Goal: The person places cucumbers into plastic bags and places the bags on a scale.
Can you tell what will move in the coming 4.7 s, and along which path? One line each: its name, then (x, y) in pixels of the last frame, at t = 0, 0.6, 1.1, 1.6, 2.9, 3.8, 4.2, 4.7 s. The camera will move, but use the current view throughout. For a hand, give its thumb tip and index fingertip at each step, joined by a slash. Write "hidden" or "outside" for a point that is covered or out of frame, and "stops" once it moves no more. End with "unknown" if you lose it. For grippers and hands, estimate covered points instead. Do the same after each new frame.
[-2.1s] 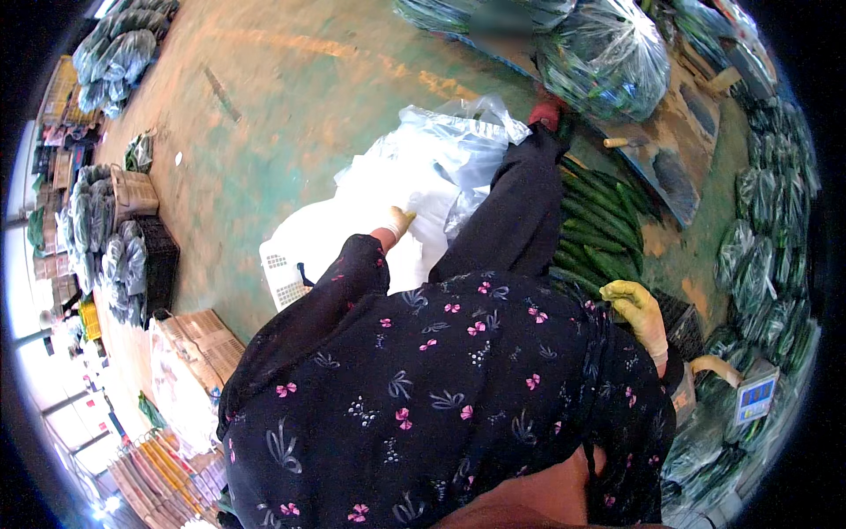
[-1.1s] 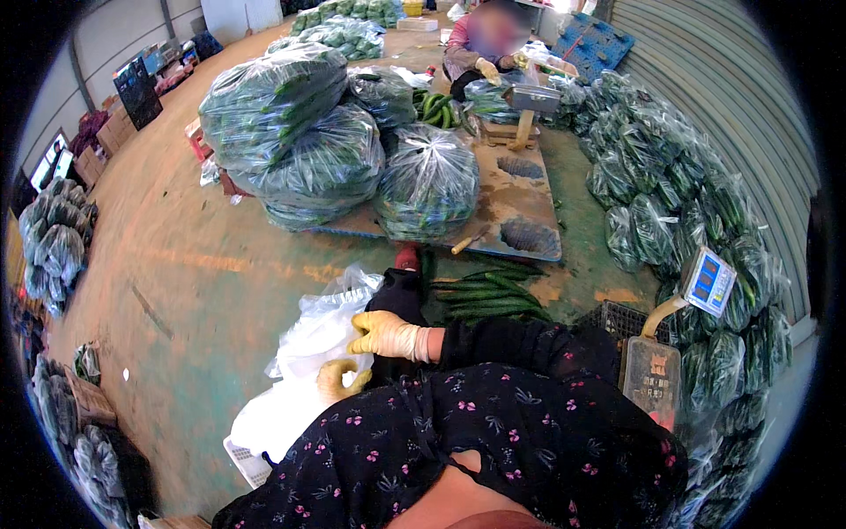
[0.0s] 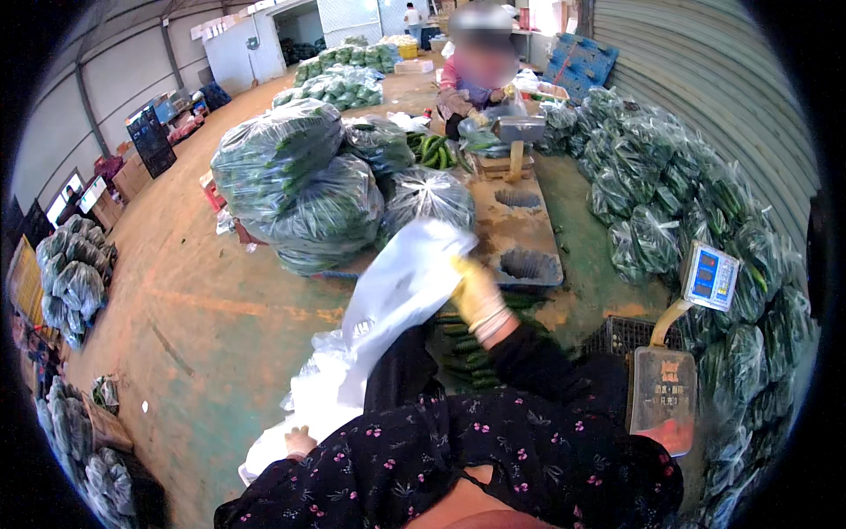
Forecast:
translucent plastic bag: (397, 288) (509, 287) (469, 347) (502, 278) (458, 307) (465, 305) (481, 320) (495, 361)
bunch of green cucumbers: hidden hidden hidden hidden hidden (536, 364) (571, 269) (496, 386)
left hand: (313, 441)/(311, 430) (459, 300)/(480, 311) (481, 346)/(484, 345) (437, 257)/(441, 251) (424, 291)/(430, 289) (438, 283)/(442, 287) (443, 285)/(451, 290) (454, 344)/(440, 344)
right hand: (455, 256)/(443, 252) (576, 256)/(555, 255) (482, 364)/(488, 361) (574, 301)/(584, 291) (540, 384)/(533, 377) (543, 370)/(546, 358) (568, 280)/(559, 257) (529, 404)/(530, 395)

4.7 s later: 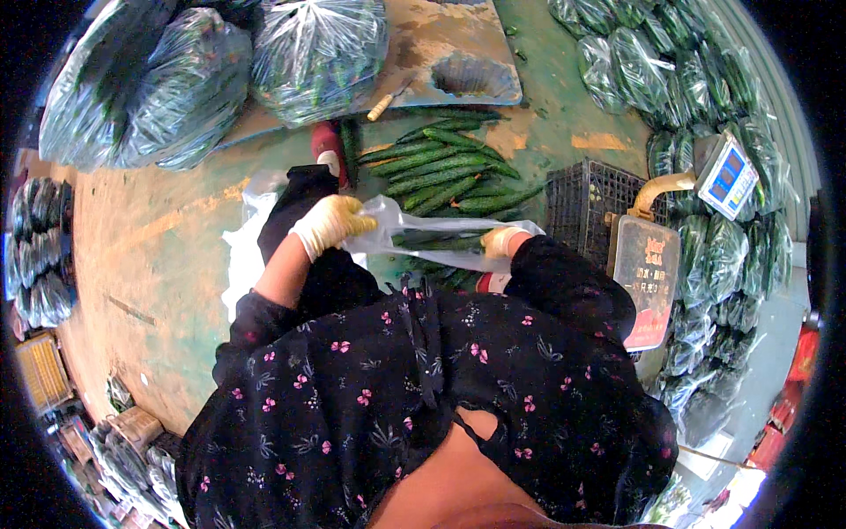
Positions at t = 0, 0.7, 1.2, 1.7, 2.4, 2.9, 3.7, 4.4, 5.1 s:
translucent plastic bag: (434, 235) (452, 240) (443, 239) (440, 236) (435, 233) (464, 209) (653, 260) (639, 297) (659, 305)
bunch of green cucumbers: (444, 241) (461, 195) hidden hidden hidden hidden hidden hidden hidden
bunch of green cucumbers: hidden hidden hidden (457, 198) (467, 161) (453, 222) hidden hidden hidden
left hand: (372, 223)/(356, 224) (399, 240)/(423, 222) (399, 233)/(431, 233) (382, 215)/(414, 206) (357, 187)/(392, 175) (338, 186)/(405, 175) (732, 231)/(724, 241) (687, 297)/(688, 282) (557, 137)/(557, 148)
right hand: (487, 265)/(487, 247) (500, 207)/(500, 204) (446, 203)/(440, 198) (456, 208)/(455, 205) (441, 222)/(438, 189) (524, 219)/(526, 201) (699, 320)/(694, 320) (693, 369)/(688, 343) (614, 345)/(607, 311)

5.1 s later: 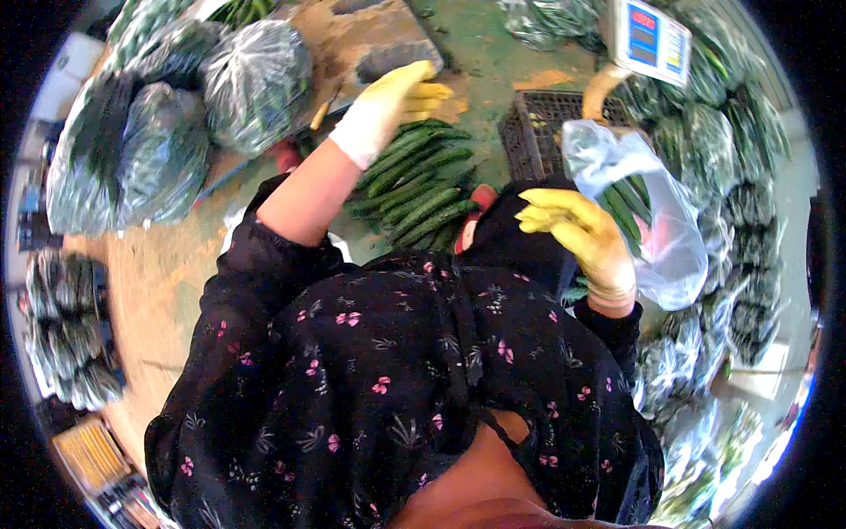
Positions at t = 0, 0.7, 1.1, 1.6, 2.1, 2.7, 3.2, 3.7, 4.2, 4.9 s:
translucent plastic bag: (644, 218) (644, 218) (644, 218) (644, 218) (624, 208) (630, 210) (623, 207) (634, 170) (480, 130) hidden
single green cucumber: hidden hidden (407, 205) (448, 55) (694, 237) (642, 189) (655, 204) hidden hidden hidden
left hand: (420, 64)/(438, 76) (286, 165)/(304, 166) (296, 162)/(314, 165) (329, 158)/(336, 155) (625, 190)/(614, 159) (629, 174)/(622, 158) (608, 186)/(601, 130) (631, 79)/(634, 101) outside (276, 351)/(289, 322)
right hand: (553, 228)/(535, 197) (423, 188)/(418, 177) (417, 211)/(411, 198) (449, 76)/(433, 48) (663, 255)/(670, 217) (644, 211)/(648, 189) (675, 272)/(715, 278) (733, 217)/(730, 208) (762, 127)/(745, 61) (199, 369)/(152, 343)

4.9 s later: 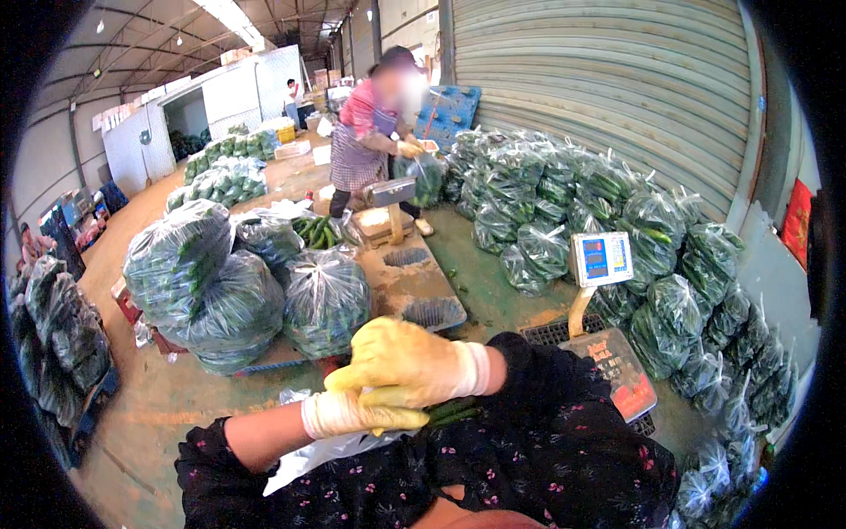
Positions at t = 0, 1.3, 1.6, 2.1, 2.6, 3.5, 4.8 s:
translucent plastic bag: hidden (368, 406) (364, 421) (355, 413) (380, 419) (348, 445) (366, 431)
left hand: (400, 429)/(417, 411) (338, 374)/(354, 359) (325, 377)/(331, 373) (324, 387)/(306, 389) (320, 431)/(323, 437) (344, 409)/(354, 407) (331, 391)/(331, 383)
right hand: (366, 406)/(335, 381) (337, 340)/(323, 317) (328, 365)/(314, 370) (309, 350)/(302, 343) (406, 373)/(404, 369) (362, 425)/(357, 412) (371, 412)/(369, 404)

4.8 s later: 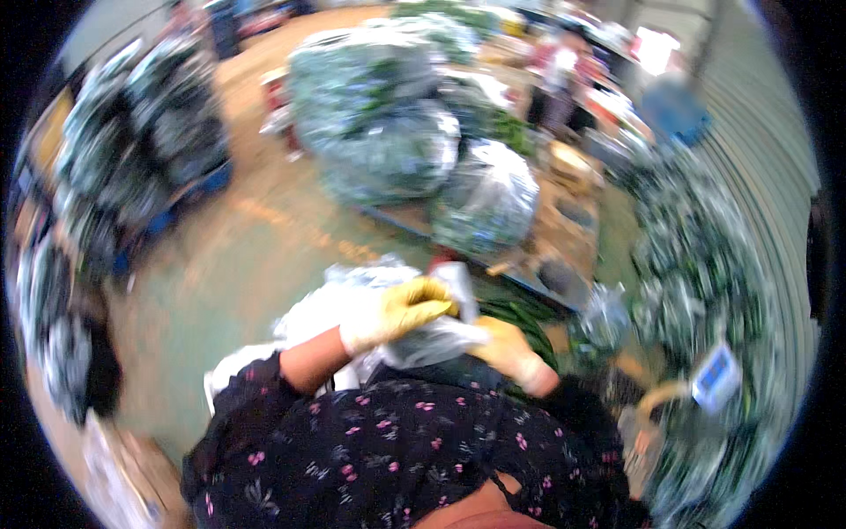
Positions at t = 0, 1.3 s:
translucent plastic bag: (434, 349) (499, 338)
left hand: (447, 308)/(450, 296) (297, 293)/(278, 277)
right hand: (461, 345)/(462, 333) (516, 340)/(513, 330)

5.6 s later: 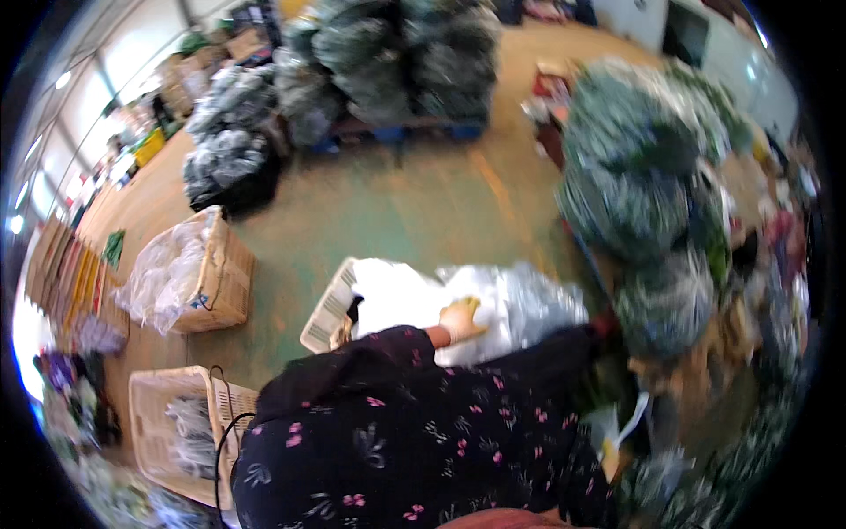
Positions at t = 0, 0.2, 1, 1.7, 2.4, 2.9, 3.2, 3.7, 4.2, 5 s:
translucent plastic bag: hidden (612, 433) (558, 375) (486, 334) hidden hidden hidden hidden hidden hidden
left hand: (484, 328)/(477, 301) (489, 340)/(486, 314) (571, 381)/(585, 360) (504, 320)/(504, 318) (373, 361)/(369, 370) (395, 357)/(388, 360) (462, 357)/(458, 355) (419, 371)/(418, 366) (442, 358)/(435, 350) (442, 364)/(435, 358)

